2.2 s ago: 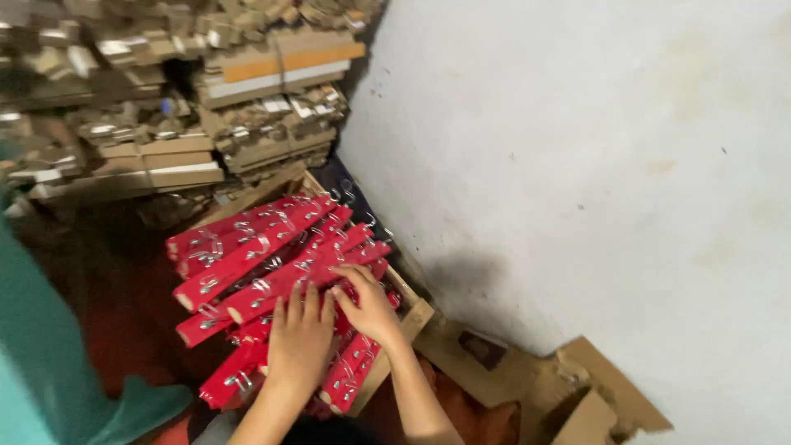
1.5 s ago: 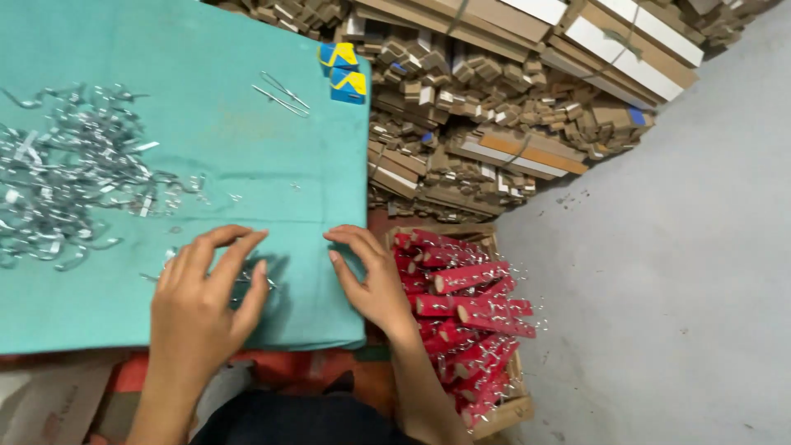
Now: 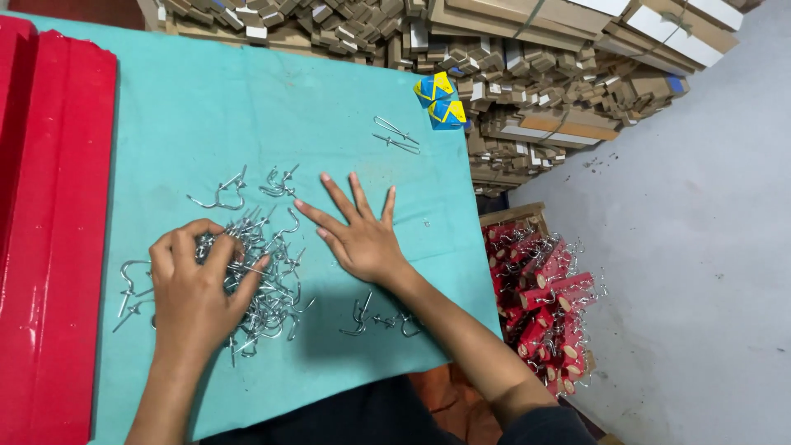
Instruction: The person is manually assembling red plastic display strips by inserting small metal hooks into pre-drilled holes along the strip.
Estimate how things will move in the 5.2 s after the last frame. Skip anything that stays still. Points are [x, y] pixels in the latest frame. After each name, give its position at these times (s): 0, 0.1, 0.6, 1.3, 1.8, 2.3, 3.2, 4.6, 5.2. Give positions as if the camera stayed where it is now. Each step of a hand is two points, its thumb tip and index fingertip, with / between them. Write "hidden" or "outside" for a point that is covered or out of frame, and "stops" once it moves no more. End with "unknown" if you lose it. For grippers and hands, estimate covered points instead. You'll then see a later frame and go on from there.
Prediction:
pile of metal hooks: [253, 282] [254, 281] [246, 266] [262, 284] [347, 297] [344, 299] [334, 300] [353, 299] [353, 299]
left hand: [263, 260]/[236, 253] [264, 265]/[241, 254] [261, 300]/[205, 218] [287, 299]/[235, 248] [364, 294]/[358, 259] [356, 336]/[336, 255] [98, 314]/[13, 279] [224, 288]/[222, 243] [246, 194]/[201, 142]
right hand: [318, 231]/[299, 202] [333, 210]/[315, 178] [328, 211]/[320, 173] [252, 235]/[235, 230] [362, 256]/[344, 241] [361, 332]/[357, 277] [330, 290]/[324, 256] [346, 184]/[342, 164] [351, 183]/[349, 174]

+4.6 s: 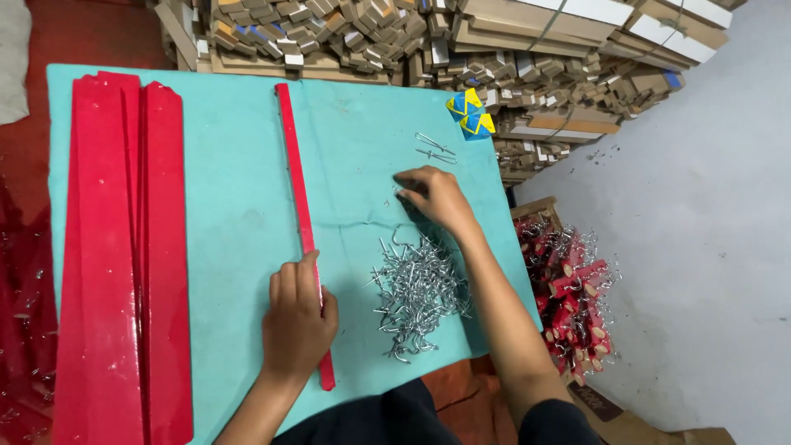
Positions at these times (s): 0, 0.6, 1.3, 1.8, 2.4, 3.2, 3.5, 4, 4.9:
tiny screw eye: hidden hidden [327, 144] [305, 131] [304, 132] [294, 136] [291, 139] [294, 133] [293, 130]
left hand: [319, 292]/[315, 254] [324, 210]/[284, 167] [314, 213]/[292, 165] stops
right hand: [401, 194]/[395, 177] [399, 193]/[397, 184] [323, 144]/[321, 137] [305, 129]/[303, 125] [303, 130]/[305, 128] [292, 136]/[300, 129] [292, 141]/[303, 135] [295, 134]/[305, 136] [291, 133]/[306, 137]

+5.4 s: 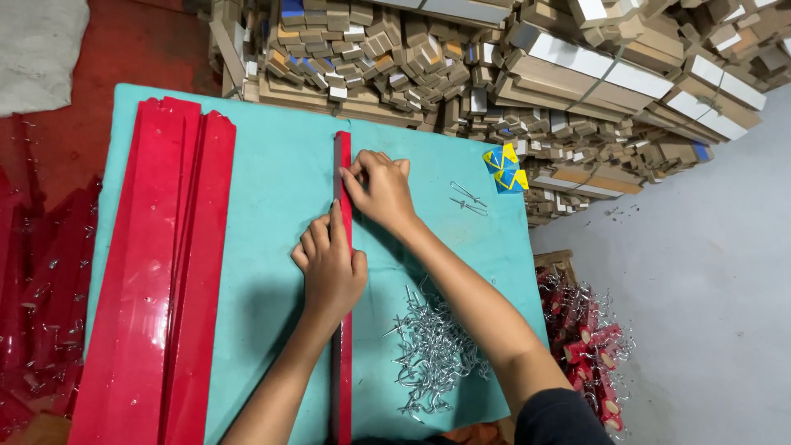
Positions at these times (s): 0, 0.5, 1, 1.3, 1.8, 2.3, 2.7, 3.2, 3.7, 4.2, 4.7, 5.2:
long red strip: [344, 287] [343, 281] [344, 284] [344, 287] [347, 257] [353, 257] [353, 265] [354, 264] [354, 262] [354, 259] stops
tiny screw eye: hidden hidden hidden hidden hidden [433, 263] [359, 345] [349, 338] [348, 350] [347, 346] [347, 344] [343, 339]
left hand: [348, 259]/[336, 206] [349, 261]/[336, 206] [349, 260]/[337, 208] [352, 257]/[339, 205] [356, 224]/[347, 177] [372, 351]/[342, 274] [364, 387]/[338, 337] [348, 379]/[341, 338] [345, 383]/[339, 336] [345, 382]/[339, 337] [346, 381]/[338, 338] [348, 378]/[334, 332]
right hand: [342, 176]/[353, 178] [344, 178]/[353, 177] [349, 167]/[348, 172] [338, 176]/[352, 181] [435, 256]/[438, 248] [433, 263]/[443, 265] [367, 345]/[363, 342] [350, 340]/[358, 342] [351, 355]/[354, 347] [352, 351]/[348, 344] [351, 352]/[345, 341] [348, 348]/[341, 333]

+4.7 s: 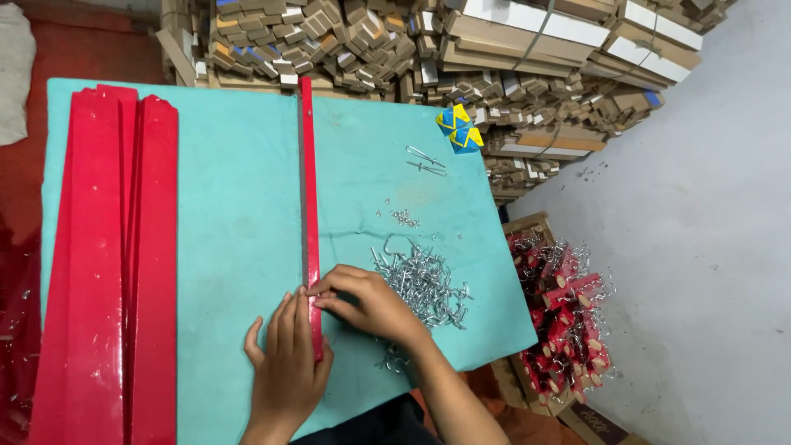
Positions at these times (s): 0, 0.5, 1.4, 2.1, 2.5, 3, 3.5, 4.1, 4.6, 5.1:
long red strip: [310, 220] [308, 218] [310, 217] [308, 217] [307, 217] [298, 222] [283, 224] stops
metal hook: hidden hidden hidden hidden hidden hidden [390, 228] [294, 194] [288, 188] [287, 215]
left hand: [320, 339]/[305, 296] [322, 337]/[300, 292] [318, 342]/[304, 293] [320, 340]/[302, 296] [314, 344]/[298, 295] [304, 339]/[273, 292] [301, 341]/[272, 302] [310, 272]/[280, 223] [305, 267]/[282, 216] [304, 271]/[269, 226]
right hand: [316, 303]/[309, 294] [312, 299]/[304, 287] [309, 286]/[325, 298] [307, 288]/[325, 297] [317, 295]/[312, 294] [372, 245]/[377, 242] [397, 234]/[387, 228] [303, 184]/[297, 188] [297, 186]/[305, 195] [298, 222]/[319, 214]

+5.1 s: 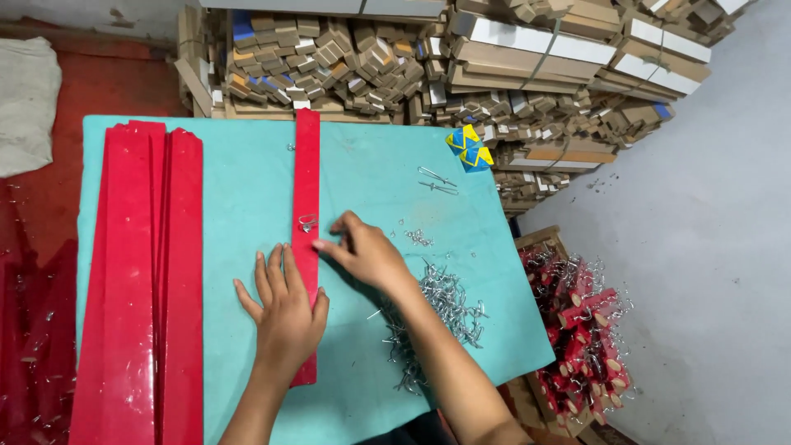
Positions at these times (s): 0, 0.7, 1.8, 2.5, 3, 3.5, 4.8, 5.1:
long red strip: [305, 245] [309, 263] [308, 266] [310, 261] [309, 259] [307, 258] [310, 269] [310, 266]
metal hook: hidden hidden hidden hidden hidden hidden [373, 273] [352, 280]
left hand: [320, 292]/[286, 249] [335, 324]/[310, 280] [328, 334]/[305, 289] [301, 350]/[313, 322] [293, 348]/[309, 317] [296, 341]/[296, 306] [338, 306]/[354, 262] [339, 273]/[333, 281]
right hand: [315, 245]/[334, 236] [401, 291]/[401, 291] [336, 295]/[335, 319] [344, 295]/[347, 317] [346, 293]/[350, 316] [328, 318]/[330, 322] [376, 278]/[377, 281] [358, 286]/[347, 282]

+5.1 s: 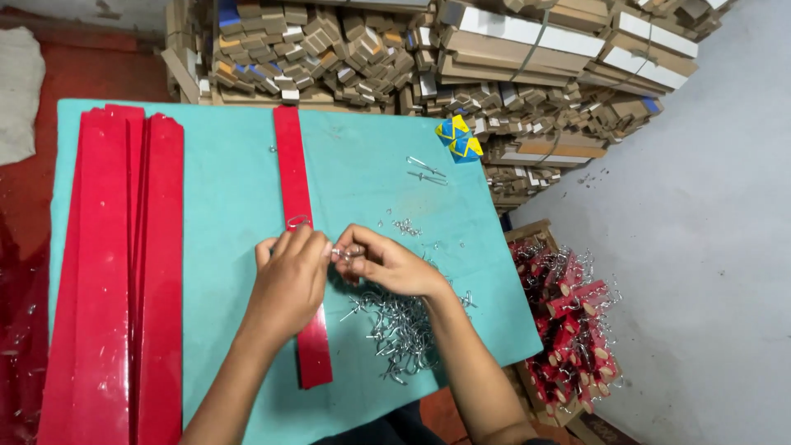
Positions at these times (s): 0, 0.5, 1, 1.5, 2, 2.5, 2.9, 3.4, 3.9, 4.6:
metal hook: [341, 253] [310, 163] [312, 159] [300, 161] [292, 167] stops
metal hook: hidden hidden hidden hidden hidden [367, 277] [367, 268] [345, 301] [328, 337] [338, 346]
left hand: [329, 252]/[324, 260] [285, 187]/[290, 169] [292, 192]/[298, 171] [292, 192]/[276, 168] [285, 210]/[271, 179] [305, 293]/[306, 257] [334, 313]/[333, 278] [345, 304]/[352, 277] [323, 342]/[330, 350] [287, 398]/[317, 363]
right hand: [347, 262]/[337, 259] [307, 158]/[311, 166] [314, 156]/[317, 167] [302, 162]/[305, 169] [326, 200]/[339, 192] [366, 280]/[368, 280] [382, 262]/[379, 260] [352, 306]/[347, 303] [330, 346]/[329, 348] [344, 329]/[351, 337]

